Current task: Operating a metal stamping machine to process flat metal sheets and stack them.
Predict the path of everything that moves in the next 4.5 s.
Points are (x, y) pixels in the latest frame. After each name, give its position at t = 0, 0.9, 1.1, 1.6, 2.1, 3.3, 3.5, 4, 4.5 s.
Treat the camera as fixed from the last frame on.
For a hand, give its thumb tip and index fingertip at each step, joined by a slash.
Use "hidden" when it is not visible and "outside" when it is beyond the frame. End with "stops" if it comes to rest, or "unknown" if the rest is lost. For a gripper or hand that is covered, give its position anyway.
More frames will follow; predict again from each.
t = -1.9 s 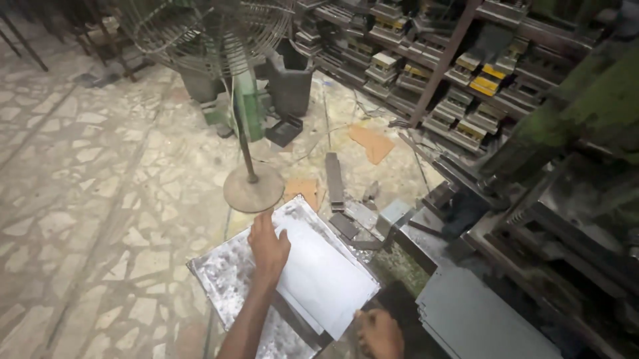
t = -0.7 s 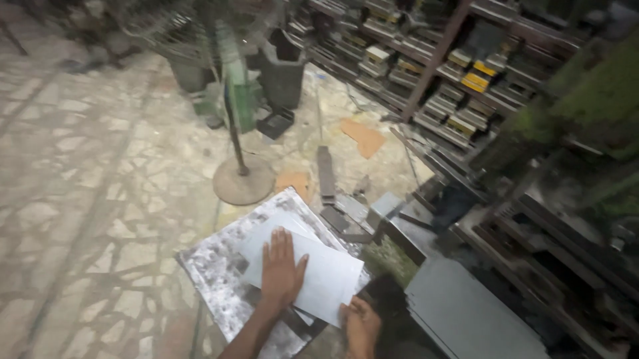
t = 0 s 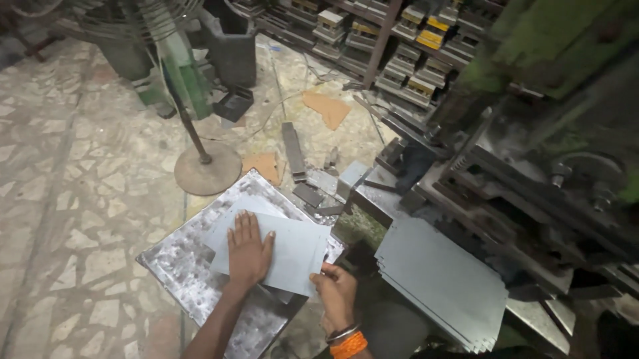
flat grey metal sheet: (273, 253) (302, 254) (345, 243) (477, 257) (488, 211) (498, 204) (497, 204) (497, 218) (497, 234)
left hand: (271, 234)/(249, 215) (266, 223)/(238, 208) (299, 243)/(303, 232) (442, 237)/(440, 232) (437, 260)/(442, 256) (437, 267)/(446, 258) (437, 267)/(446, 257) (439, 267)/(447, 257) (388, 237)/(393, 228)
right hand: (315, 280)/(318, 267) (343, 280)/(343, 261) (403, 277)/(402, 261) (466, 300)/(468, 298) (482, 218)/(478, 212) (497, 211)/(484, 216) (496, 213)/(483, 216) (498, 213)/(485, 218) (491, 261)/(486, 278)

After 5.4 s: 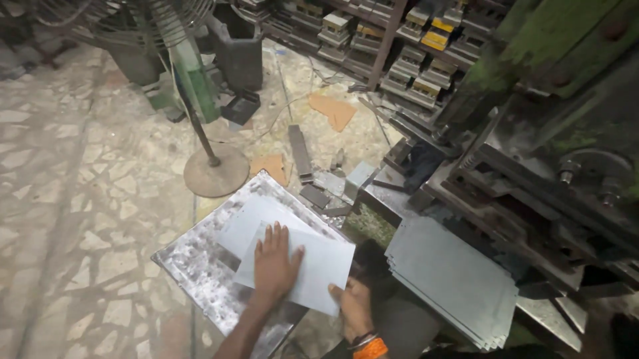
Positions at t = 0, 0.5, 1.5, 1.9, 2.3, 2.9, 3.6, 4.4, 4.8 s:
flat grey metal sheet: (298, 267) (411, 258) (500, 233) (520, 215) (524, 214) (527, 217) (492, 242) (451, 272) (446, 277)
left hand: (301, 247)/(281, 226) (369, 254)/(374, 243) (458, 230)/(464, 238) (472, 276)/(476, 267) (471, 276)/(480, 267) (466, 277)/(474, 270) (464, 273)/(476, 266) (348, 191)/(347, 184) (298, 232)/(280, 210)
right hand: (336, 289)/(335, 279) (456, 312)/(443, 302) (511, 248)/(484, 232) (514, 213)/(498, 213) (521, 217)/(505, 219) (517, 222)/(506, 229) (512, 224)/(503, 229) (452, 313)/(441, 337) (326, 286)/(329, 283)

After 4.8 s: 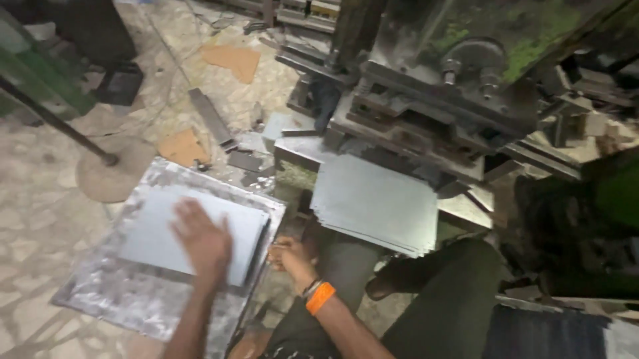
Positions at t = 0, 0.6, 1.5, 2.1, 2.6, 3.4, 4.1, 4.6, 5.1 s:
flat grey metal sheet: (192, 234) (223, 230) (260, 210) (384, 191) (403, 128) (420, 122) (426, 117) (424, 114) (411, 140)
left hand: (223, 211)/(193, 195) (173, 222)/(157, 214) (200, 218)/(194, 215) (334, 192)/(338, 187) (358, 151)/(367, 155) (387, 182)/(396, 181) (386, 184)/(394, 179) (383, 182)/(391, 178) (383, 182)/(390, 171)
right hand: (275, 251)/(278, 245) (271, 236)/(273, 228) (300, 215)/(309, 187) (391, 226)/(394, 217) (417, 135)/(412, 139) (419, 131)/(411, 128) stops

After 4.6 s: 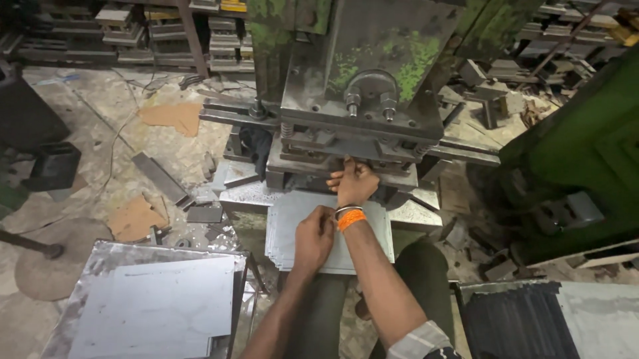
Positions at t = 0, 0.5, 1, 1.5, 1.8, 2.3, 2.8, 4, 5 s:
flat grey metal sheet: (351, 148) (344, 178) (335, 214) (323, 252) stops
flat grey metal sheet: (157, 307) (157, 307) (157, 307) (156, 319) (191, 294) (328, 198) (347, 191) (359, 153) (353, 154)
left hand: (329, 222)/(336, 217) (328, 222)/(333, 209) (184, 219)/(177, 206) (169, 313)/(126, 307) (112, 322)/(77, 318) (265, 225)/(264, 211) (283, 191)/(290, 189) (322, 237)/(331, 230) (321, 238)/(329, 231)
right hand: (347, 159)/(345, 167) (351, 162)/(348, 162) (339, 250)/(332, 265) (214, 344)/(220, 326) (222, 319)/(222, 304) (337, 256)/(334, 249) (354, 220)/(351, 229) (351, 163)/(346, 169) (349, 166)/(343, 170)

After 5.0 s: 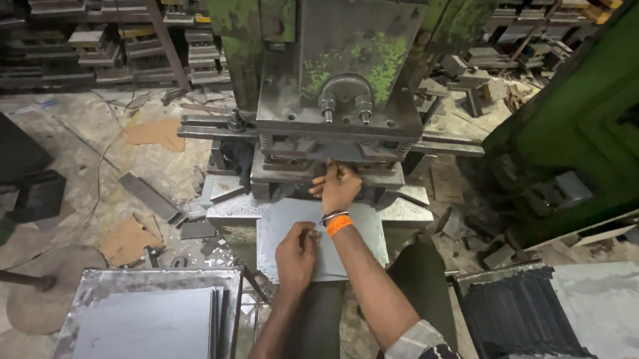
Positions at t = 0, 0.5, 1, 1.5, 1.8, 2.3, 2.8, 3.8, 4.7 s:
flat grey metal sheet: (334, 153) (332, 173) (330, 194) (316, 243) stops
flat grey metal sheet: (143, 327) (143, 327) (143, 327) (143, 327) (157, 338) (192, 315) (128, 353) (151, 344) (187, 310)
left hand: (309, 235)/(317, 228) (310, 239)/(312, 228) (233, 230)/(233, 222) (131, 281)/(123, 271) (165, 321)/(120, 323) (127, 317)/(101, 323) outside (122, 356)/(91, 354) (129, 337)/(125, 345)
right hand: (331, 164)/(326, 169) (333, 165)/(329, 169) (336, 230)/(333, 230) (251, 319)/(250, 333) (217, 348)/(214, 340) (237, 318)/(236, 300) outside (213, 357)/(219, 317) (236, 329)/(229, 298)

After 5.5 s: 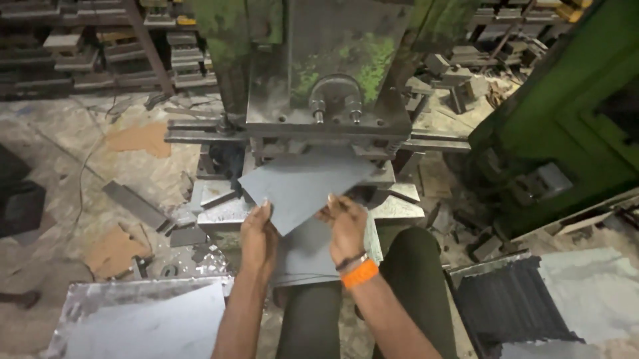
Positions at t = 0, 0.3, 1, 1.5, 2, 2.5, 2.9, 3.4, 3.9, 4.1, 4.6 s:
flat grey metal sheet: (308, 186) (318, 181) (318, 145) (314, 144) (316, 144) (314, 149) (312, 153) (270, 264) stops
flat grey metal sheet: (148, 327) (148, 327) (148, 327) (148, 327) (148, 327) (148, 327) (148, 327) (148, 327) (155, 343) (186, 291) (308, 205)
left hand: (267, 202)/(271, 200) (248, 190)/(267, 191) (298, 221)/(304, 219) (299, 224)/(305, 220) (299, 223)/(305, 220) (297, 220)/(303, 218) (285, 218)/(293, 215) (140, 250)/(138, 241) (150, 325)/(118, 321) (126, 303)/(100, 307) (258, 212)/(257, 205)
right hand: (334, 199)/(333, 201) (325, 198)/(322, 211) (320, 155)/(311, 157) (315, 157)/(313, 167) (315, 157)/(312, 167) (316, 158)/(314, 164) (321, 163)/(317, 166) (287, 272)/(290, 297) (203, 346)/(201, 323) (233, 298)/(230, 278) (318, 242)/(323, 245)

